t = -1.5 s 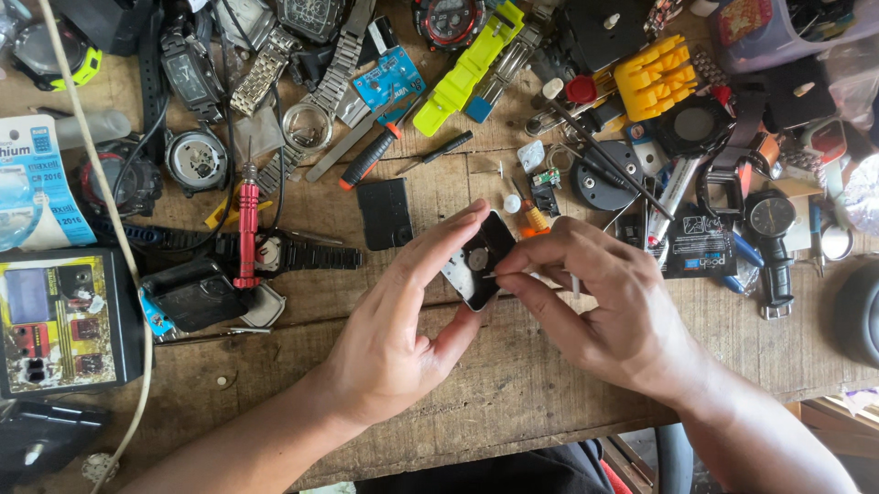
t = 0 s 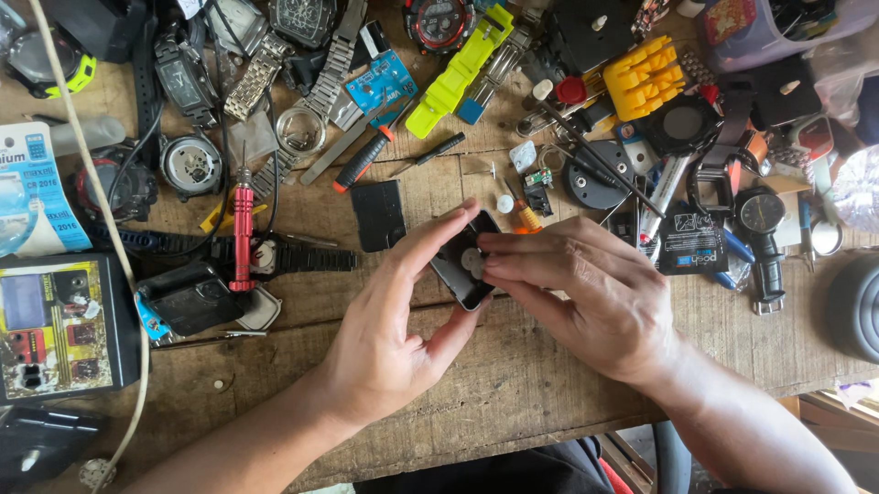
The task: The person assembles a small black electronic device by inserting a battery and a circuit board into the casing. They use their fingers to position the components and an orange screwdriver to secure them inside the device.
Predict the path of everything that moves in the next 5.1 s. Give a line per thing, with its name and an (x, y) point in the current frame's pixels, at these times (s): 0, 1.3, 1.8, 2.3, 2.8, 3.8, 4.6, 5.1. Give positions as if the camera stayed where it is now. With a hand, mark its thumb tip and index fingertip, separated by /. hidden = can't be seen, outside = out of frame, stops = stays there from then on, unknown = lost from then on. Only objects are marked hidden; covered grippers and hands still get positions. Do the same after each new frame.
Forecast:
black square clock movement casing: (468, 261) (464, 255) (452, 240) (441, 232) (447, 242) (471, 280) stops
small circuit board with copper coil: (537, 195) (537, 195) (537, 195) (537, 195) (537, 193) (534, 234) (521, 222) (534, 205)
left hand: (482, 298)/(461, 216) (477, 302)/(452, 210) (473, 287)/(431, 193) (463, 279)/(419, 189) (466, 290)/(422, 190) (474, 332)/(436, 180) (475, 334)/(443, 183) (479, 333)/(445, 182)
right hand: (494, 280)/(491, 266) (516, 269)/(489, 254) (629, 165)/(613, 146) (612, 186)/(618, 150) (552, 191)/(540, 163) (560, 229)/(520, 212) (553, 225)/(551, 214) (556, 233)/(571, 220)

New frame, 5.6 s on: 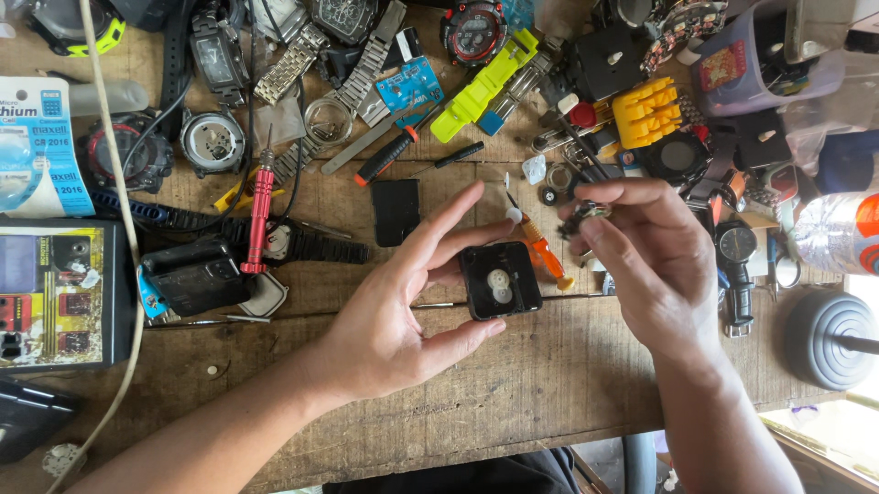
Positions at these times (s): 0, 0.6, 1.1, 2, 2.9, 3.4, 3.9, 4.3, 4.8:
small circuit board with copper coil: (582, 218) (568, 219) (535, 234) (507, 253) (490, 253) stops
right hand: (591, 227)/(587, 196) (570, 236)/(579, 178) (555, 249)/(559, 236) (523, 276)/(527, 251) (500, 295)/(501, 279) (497, 299)/(496, 282) (508, 275)/(505, 263) (517, 262)/(516, 253) (518, 263)/(520, 252)

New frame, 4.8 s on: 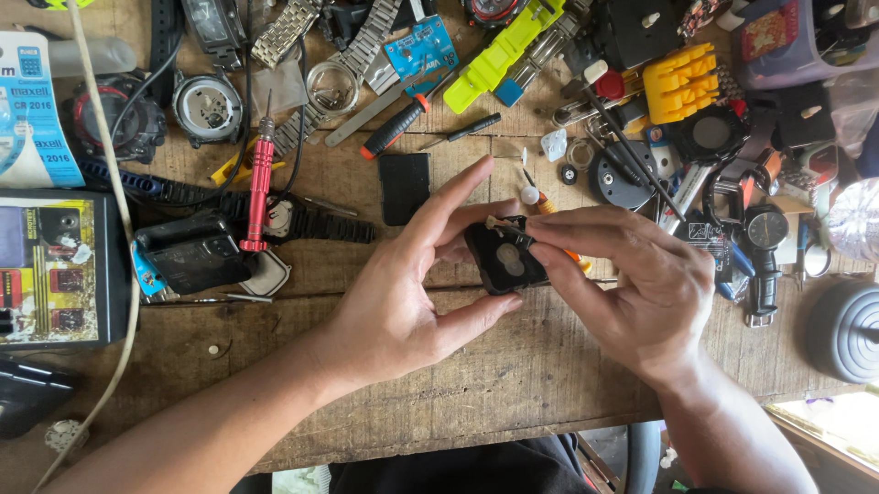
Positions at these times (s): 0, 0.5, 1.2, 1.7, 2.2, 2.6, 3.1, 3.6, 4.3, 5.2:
black square clock movement casing: (505, 255) (499, 255) (497, 256) (497, 256) (498, 249) (498, 244) (496, 243) (491, 242) (494, 246) (495, 251)
small circuit board with copper coil: (508, 232) (500, 231) (501, 243) (501, 242) (497, 232) (497, 224) (492, 224) (487, 220) (491, 225) (496, 233)
left hand: (517, 309)/(491, 157) (514, 310)/(489, 160) (519, 301)/(517, 221) (518, 298)/(517, 216) (517, 297)/(507, 200) (514, 308)/(493, 177) (506, 302)/(490, 182) (517, 301)/(496, 189) (519, 303)/(499, 206) (519, 312)/(505, 211)
right hand: (537, 247)/(540, 235) (518, 267)/(526, 257) (526, 256)/(518, 246) (526, 254)/(519, 244) (533, 245)/(534, 239) (523, 260)/(531, 256) (511, 273)/(516, 264) (523, 247)/(523, 238) (528, 243)/(525, 240) (531, 257)/(526, 250)

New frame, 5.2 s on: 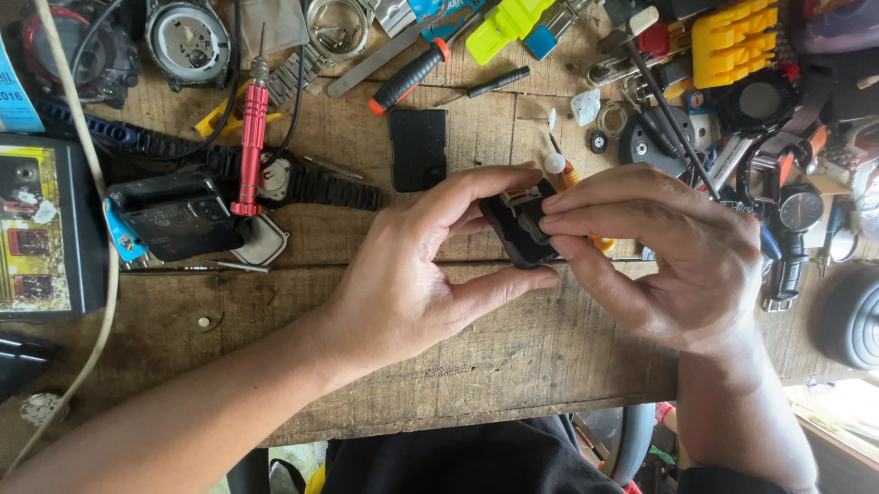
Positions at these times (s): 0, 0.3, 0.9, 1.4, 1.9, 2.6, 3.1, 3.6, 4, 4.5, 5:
black square clock movement casing: (525, 224) (525, 225) (541, 231) (562, 225) (568, 226) (544, 229) (476, 130) (477, 138) (491, 154) (513, 171) (518, 178)
small circuit board with copper coil: (523, 203) (520, 204) (527, 207) (545, 212) (557, 224) (537, 224) (446, 120) (450, 129) (467, 147) (492, 162) (499, 167)
white plastic gear: (555, 162) (555, 162) (555, 162) (555, 162) (555, 162) (555, 162) (555, 162) (554, 159) (574, 160) (539, 186) (517, 195)
left hand: (548, 294)/(539, 178) (550, 295)/(541, 178) (553, 310)/(550, 176) (554, 284)/(568, 185) (550, 260)/(558, 218) (543, 246)/(520, 244) (453, 151)/(447, 143) (456, 156)/(439, 120) (471, 174)/(455, 154) (492, 201)/(468, 172) (502, 212)/(477, 183)
right hand: (561, 232)/(556, 224) (567, 238)/(556, 228) (552, 246)/(558, 235) (635, 246)/(651, 195) (569, 260)/(573, 228) (543, 259)/(566, 213) (669, 163)/(658, 146) (573, 170)/(573, 152) (599, 166)/(608, 151) (571, 203)/(573, 183) (533, 212)/(543, 210)

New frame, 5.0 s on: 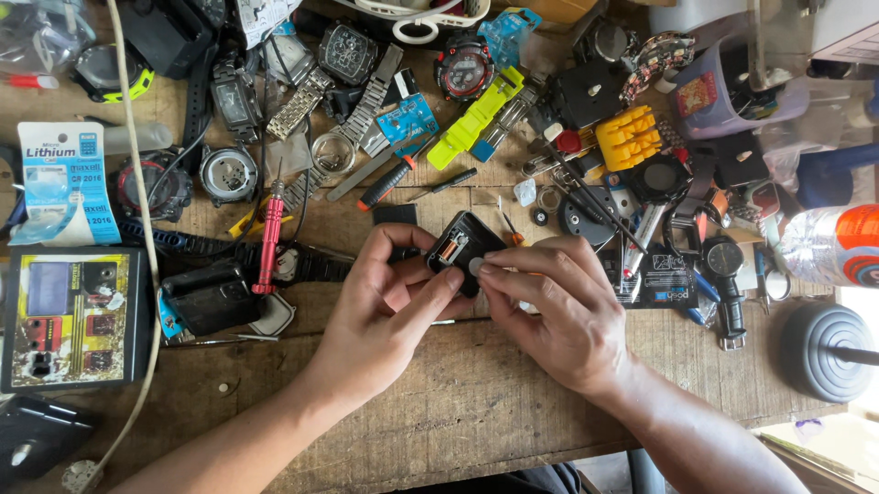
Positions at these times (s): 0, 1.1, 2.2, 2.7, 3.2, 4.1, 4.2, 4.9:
black square clock movement casing: (467, 254) (476, 252) (471, 263) (479, 270) (472, 266) (476, 272) (475, 271) (431, 226)
small circuit board with copper coil: (452, 247) (464, 247) (458, 260) (465, 268) (457, 264) (463, 271) (462, 270) (411, 225)
white plastic gear: (477, 266) (490, 263) (488, 270) (494, 279) (487, 273) (492, 280) (491, 279) (439, 239)
left hand: (456, 280)/(438, 259) (480, 309)/(459, 203) (483, 316)/(472, 243) (487, 325)/(476, 250) (484, 320)/(470, 247) (487, 328)/(471, 268) (485, 327)/(474, 267) (431, 267)/(444, 208)
right hand: (482, 278)/(486, 276) (504, 272)/(494, 256) (515, 300)/(500, 283) (524, 293)/(501, 261) (521, 292)/(500, 264) (516, 300)/(496, 265) (521, 294)/(501, 263) (558, 224)/(559, 203)

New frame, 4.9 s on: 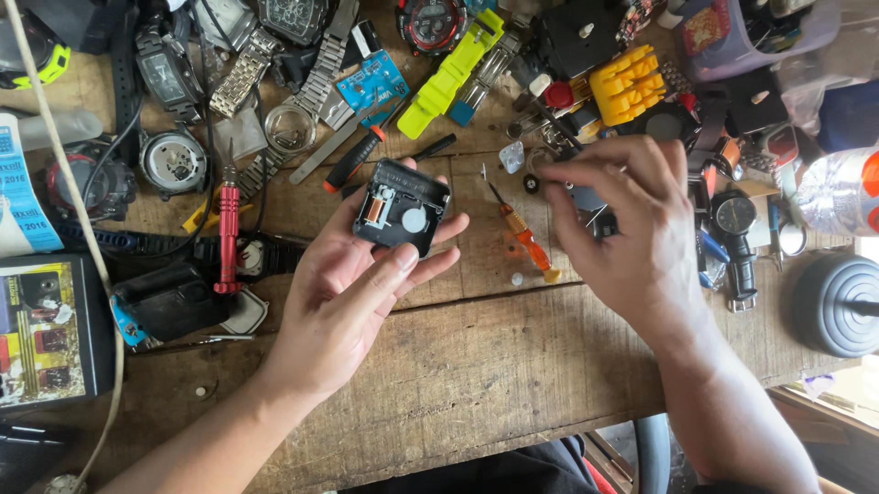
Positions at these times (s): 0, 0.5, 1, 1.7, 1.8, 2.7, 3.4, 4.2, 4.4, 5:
black square clock movement casing: (401, 207) (400, 218) (424, 233) (453, 254) stops
small circuit board with copper coil: (378, 207) (377, 218) (404, 233) (442, 253) (441, 253) (447, 258) stops
white plastic gear: (413, 220) (411, 229) (435, 249) (467, 270) (465, 270) (468, 273) (466, 278) (463, 275) hidden hidden
tiny translucent rotor gear: (516, 279) (518, 279) (509, 255) (463, 249) (463, 252) (458, 252) (456, 261) hidden hidden hidden
left hand: (404, 255)/(415, 185) (413, 245)/(416, 193) (441, 272)/(449, 223) (467, 312)/(475, 230) (467, 310)/(475, 232) (464, 307)/(475, 232) (464, 313)/(473, 233) (458, 310)/(471, 227) (459, 311)/(460, 209) (457, 307)/(457, 207)
right hand: (550, 191)/(549, 167) (525, 290)/(520, 271) (512, 265)/(528, 247) (481, 250)/(489, 241) (486, 256)/(495, 241) (485, 254)/(483, 242) (477, 251)/(490, 242) (470, 253)/(484, 247) (470, 251)/(484, 248) (471, 245)/(480, 245)

